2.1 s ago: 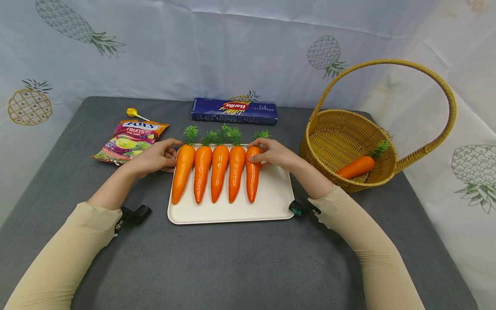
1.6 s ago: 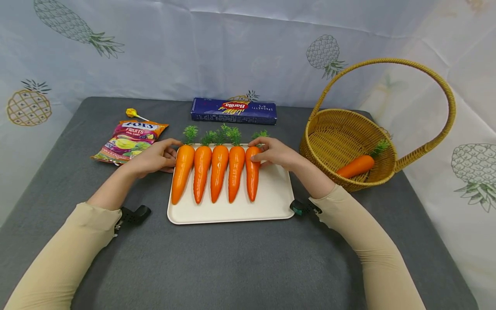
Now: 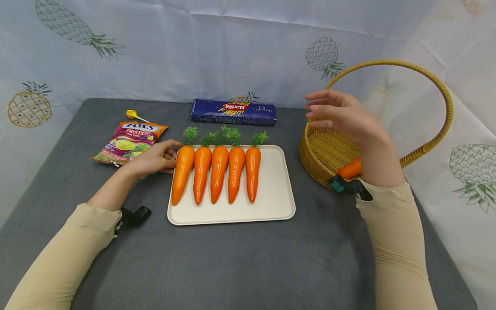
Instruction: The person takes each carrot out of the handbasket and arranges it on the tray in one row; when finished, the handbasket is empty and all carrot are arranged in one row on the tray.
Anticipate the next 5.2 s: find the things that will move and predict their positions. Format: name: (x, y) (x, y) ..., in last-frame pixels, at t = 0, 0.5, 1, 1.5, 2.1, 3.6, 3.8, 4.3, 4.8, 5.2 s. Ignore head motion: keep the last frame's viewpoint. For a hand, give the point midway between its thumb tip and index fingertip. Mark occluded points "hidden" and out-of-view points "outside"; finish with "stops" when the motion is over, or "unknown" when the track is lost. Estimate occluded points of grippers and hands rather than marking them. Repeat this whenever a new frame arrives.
orange toy carrot with green leaves: (353, 169) (353, 169) (353, 169) (353, 169) (355, 166) (341, 156) (339, 154) (336, 153) stops
right hand: (311, 103) (360, 90) (371, 103) (361, 126) (358, 137) (349, 145) (348, 144) (347, 143) (345, 140) (340, 139)

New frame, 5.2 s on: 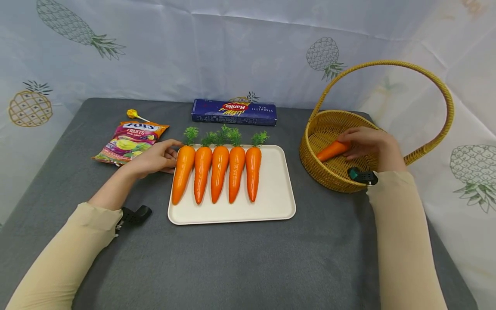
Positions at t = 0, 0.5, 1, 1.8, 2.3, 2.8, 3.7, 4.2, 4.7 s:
orange toy carrot with green leaves: (335, 150) (335, 151) (338, 146) (339, 129) (323, 138) (305, 146) (281, 160) (273, 169) (270, 172)
right hand: (340, 139) (337, 140) (342, 128) (348, 107) (328, 115) (308, 124) (278, 138) (269, 148) (266, 152)

